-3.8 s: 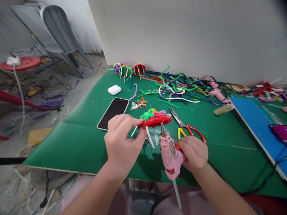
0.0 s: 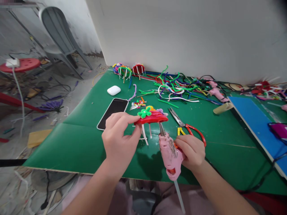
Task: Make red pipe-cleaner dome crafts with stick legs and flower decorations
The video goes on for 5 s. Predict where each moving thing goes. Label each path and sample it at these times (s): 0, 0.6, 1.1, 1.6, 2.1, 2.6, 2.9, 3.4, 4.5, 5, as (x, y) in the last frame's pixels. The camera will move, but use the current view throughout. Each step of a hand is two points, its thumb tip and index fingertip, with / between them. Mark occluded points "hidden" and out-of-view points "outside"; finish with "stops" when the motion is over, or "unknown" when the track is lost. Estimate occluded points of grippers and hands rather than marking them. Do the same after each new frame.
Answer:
red pipe-cleaner dome with flowers: (152, 116) (152, 117) (152, 117) (148, 114) (151, 117) (151, 117) (150, 116) (139, 110) (127, 99) (130, 101)
pink hot glue gun: (170, 155) (170, 155) (170, 155) (169, 165) (173, 156) (170, 155) (172, 155) (179, 126) stops
left hand: (137, 122)/(139, 120) (137, 121)/(140, 120) (138, 121)/(141, 120) (134, 119)/(137, 118) (137, 121)/(140, 119) (136, 121)/(138, 119) (136, 121)/(139, 118) (128, 112)/(125, 111) (117, 100)/(115, 102) (122, 102)/(119, 103)
right hand: (175, 145)/(172, 143) (174, 145)/(172, 143) (175, 145)/(173, 144) (171, 152)/(169, 149) (175, 145)/(172, 143) (173, 145)/(170, 143) (175, 144)/(171, 142) (183, 131)/(181, 124) (143, 140)/(143, 140) (144, 134)/(144, 136)

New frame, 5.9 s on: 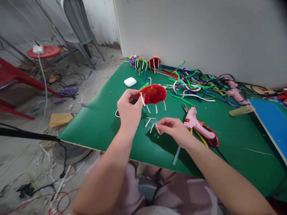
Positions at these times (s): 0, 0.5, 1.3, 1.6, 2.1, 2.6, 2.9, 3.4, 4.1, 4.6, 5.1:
red pipe-cleaner dome with flowers: (153, 94) (154, 90) (175, 84) (177, 85) (176, 84) (176, 84) (175, 84) (175, 85) (175, 84) (174, 84) (172, 82)
short white stick: (157, 128) (181, 116) (188, 113) (189, 114) (188, 111) (186, 110) (186, 111) (186, 110) (183, 108) (184, 107) (184, 105)
left hand: (146, 93)/(142, 94) (140, 93)/(140, 91) (154, 92)/(160, 90) (155, 93)/(162, 90) (154, 91)/(161, 89) (153, 92)/(161, 89) (153, 90)/(160, 89) (152, 91)/(158, 90) (154, 92)/(160, 88) (152, 92)/(156, 88) (150, 91)/(155, 87)
right hand: (157, 126)/(157, 128) (179, 112)/(180, 114) (190, 110)/(191, 116) (189, 110)/(194, 116) (189, 108)/(196, 116) (187, 109)/(193, 116) (187, 110)/(193, 117) (187, 108)/(192, 113) (187, 108)/(188, 113) (190, 105)/(184, 109) (188, 103)/(181, 101)

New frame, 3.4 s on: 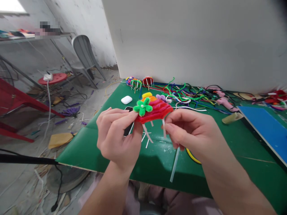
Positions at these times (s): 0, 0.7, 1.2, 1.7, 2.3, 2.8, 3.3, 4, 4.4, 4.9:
right hand: (164, 127)/(167, 132) (165, 127)/(165, 131) (165, 125)/(161, 128) (162, 124)/(158, 122) (161, 123)/(160, 125) (162, 121)/(163, 124) stops

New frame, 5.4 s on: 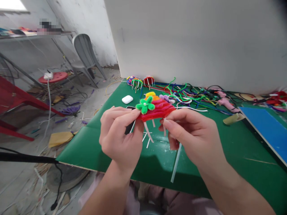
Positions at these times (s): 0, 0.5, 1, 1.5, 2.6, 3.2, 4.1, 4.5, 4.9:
red pipe-cleaner dome with flowers: (156, 107) (155, 108) (149, 105) (147, 106) (144, 106) (152, 112) (164, 98) (164, 99) (162, 101)
short white stick: (165, 127) (164, 127) (159, 126) (156, 128) (142, 129) (151, 136) (159, 117) (157, 118) (156, 119)
left hand: (141, 114)/(143, 113) (142, 113)/(142, 114) (135, 111)/(134, 113) (133, 110)/(132, 112) (131, 111)/(124, 110) (135, 114)/(131, 114) (125, 113)/(127, 107) (155, 118)/(154, 116) (155, 117)/(154, 119)
right hand: (164, 122)/(164, 126) (164, 122)/(164, 126) (154, 133)/(154, 133) (154, 136)/(152, 131) (173, 112)/(170, 119) (169, 109)/(184, 133) (180, 101)/(198, 121) (181, 101)/(191, 116) (180, 101)/(187, 115)

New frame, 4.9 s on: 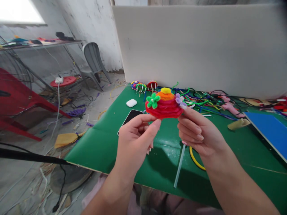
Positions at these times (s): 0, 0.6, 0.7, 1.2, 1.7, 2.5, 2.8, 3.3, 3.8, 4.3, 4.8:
red pipe-cleaner dome with flowers: (165, 105) (165, 105) (165, 105) (165, 105) (166, 106) (167, 106) (166, 106) (166, 104) (172, 98) (169, 100) (160, 108)
short white stick: (160, 122) (159, 124) (159, 124) hidden hidden hidden hidden (161, 119) (165, 117) (161, 117) (153, 126)
left hand: (159, 121)/(157, 122) (159, 122)/(157, 121) (158, 122)/(157, 121) (159, 121)/(158, 121) (160, 123)/(160, 122) (159, 121)/(160, 122) (161, 122)/(160, 123) (161, 122)/(160, 121) (165, 123)/(164, 124) (147, 119)/(149, 110) (146, 118)/(152, 113)
right hand: (182, 106)/(189, 119) (182, 106)/(188, 117) (181, 106)/(188, 117) (182, 106)/(189, 117) (183, 106)/(196, 124) (183, 107)/(196, 123) (182, 106)/(194, 123) (182, 105)/(197, 127) (188, 102)/(201, 122) (184, 102)/(191, 113) (175, 108)/(181, 120)

